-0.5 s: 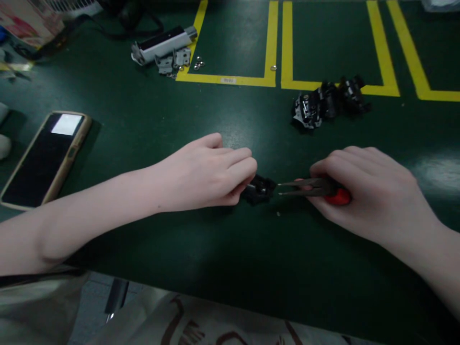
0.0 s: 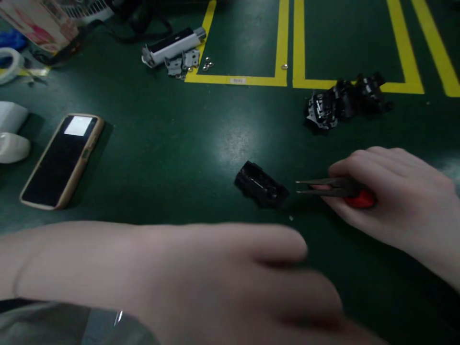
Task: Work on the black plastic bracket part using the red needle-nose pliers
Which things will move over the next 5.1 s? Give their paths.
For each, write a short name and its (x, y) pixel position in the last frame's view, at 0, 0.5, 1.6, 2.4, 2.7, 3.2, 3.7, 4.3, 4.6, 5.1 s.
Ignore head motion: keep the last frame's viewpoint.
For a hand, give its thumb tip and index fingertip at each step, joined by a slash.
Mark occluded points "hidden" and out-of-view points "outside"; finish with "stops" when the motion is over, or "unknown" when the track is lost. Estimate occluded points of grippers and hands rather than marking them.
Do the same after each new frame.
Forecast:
red needle-nose pliers: (350, 189) (346, 188) (345, 191) (343, 195) (338, 199) (340, 204) (340, 211) (335, 213) (331, 215) (329, 216)
black plastic bracket: (262, 186) (262, 186) (268, 194) (265, 191) (262, 200) (267, 210) (269, 213) (268, 212) (269, 211) (265, 212)
left hand: (300, 328)/(289, 262) (266, 288)/(285, 233) (288, 215)/(283, 144) (271, 216)/(283, 160) (277, 232)/(274, 174) (280, 254)/(282, 185) (280, 257)/(280, 189) (280, 258)/(281, 187) (287, 258)/(285, 186) (289, 262)/(272, 193)
right hand: (325, 187)/(333, 184) (322, 186)/(333, 183) (325, 188)/(331, 186) (327, 189)/(327, 188) (322, 193)/(321, 190) (317, 194)/(318, 194) (312, 200)/(321, 202) (312, 199)/(320, 207) (316, 201)/(319, 208) (317, 204)/(322, 214)

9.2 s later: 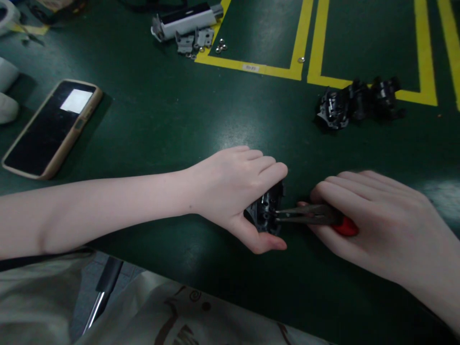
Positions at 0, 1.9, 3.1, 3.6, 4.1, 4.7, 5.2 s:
red needle-nose pliers: (333, 217) (456, 186) (340, 203) (333, 204) (331, 214) (378, 209) (400, 136)
black plastic bracket: (266, 208) (263, 186) (266, 189) (266, 197) (269, 204) (274, 203) (271, 191)
left hand: (283, 250)/(268, 187) (259, 204)/(305, 152) (275, 207)/(283, 183) (270, 213)/(282, 188) (272, 224)/(287, 197) (276, 225)/(287, 198) (275, 208)/(284, 183)
right hand: (313, 206)/(323, 214) (372, 170)/(419, 153) (317, 194)/(319, 178) (314, 196)/(315, 189) (313, 205)/(321, 204) (324, 200)/(337, 200) (335, 182)/(391, 116)

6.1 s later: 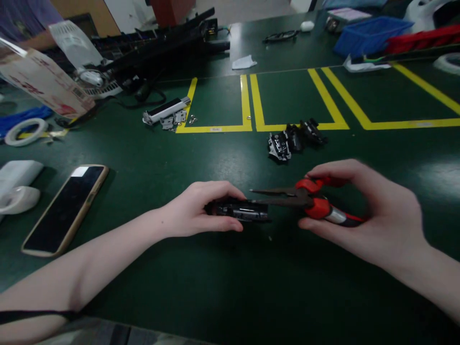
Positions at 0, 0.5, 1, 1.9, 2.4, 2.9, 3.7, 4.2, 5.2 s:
red needle-nose pliers: (309, 200) (309, 213) (303, 225) hidden hidden hidden (299, 216) (296, 217) (295, 218)
black plastic bracket: (239, 210) (242, 228) (242, 231) (242, 225) (245, 224) (245, 223) (244, 222) (245, 222) (247, 224)
left hand: (244, 232)/(246, 206) (251, 259)/(249, 220) (254, 262)/(250, 225) (253, 252)/(256, 216) (257, 252)/(260, 216) (259, 250)/(258, 215) (257, 248)/(256, 214) (261, 248)/(259, 215) (263, 252)/(260, 215)
right hand: (293, 216)/(306, 180) (306, 230)/(312, 184) (302, 242)/(302, 195) unknown

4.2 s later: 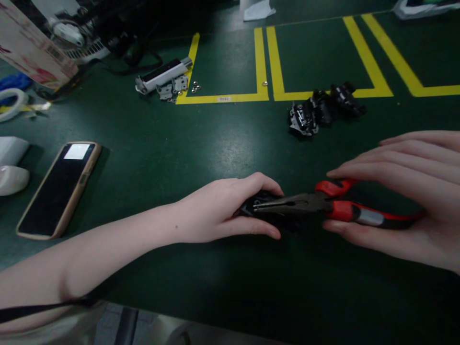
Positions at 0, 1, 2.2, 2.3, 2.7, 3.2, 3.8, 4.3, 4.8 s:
left hand: (286, 240)/(281, 200) (288, 244)/(282, 201) (290, 246)/(281, 204) (290, 244)/(280, 204) (291, 250)/(281, 205) (289, 253)/(282, 205) (291, 255)/(281, 207) (287, 251)/(281, 207) (286, 246)/(282, 210)
right hand: (324, 217)/(334, 178) (324, 214)/(333, 178) (329, 216)/(336, 176) (330, 216)/(337, 175) (328, 218)/(335, 178) (331, 221)/(338, 173) (322, 213)/(330, 177) (328, 213)/(329, 172) (333, 218)/(333, 173)

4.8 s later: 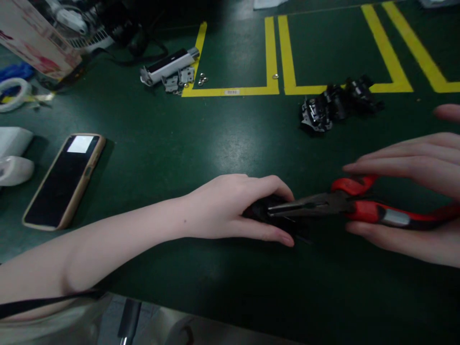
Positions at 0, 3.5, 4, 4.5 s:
black plastic bracket: (275, 214) (271, 207) (271, 201) (260, 183)
left hand: (298, 245)/(292, 208) (295, 245)/(288, 202) (291, 233)/(289, 193) (269, 193)/(268, 168)

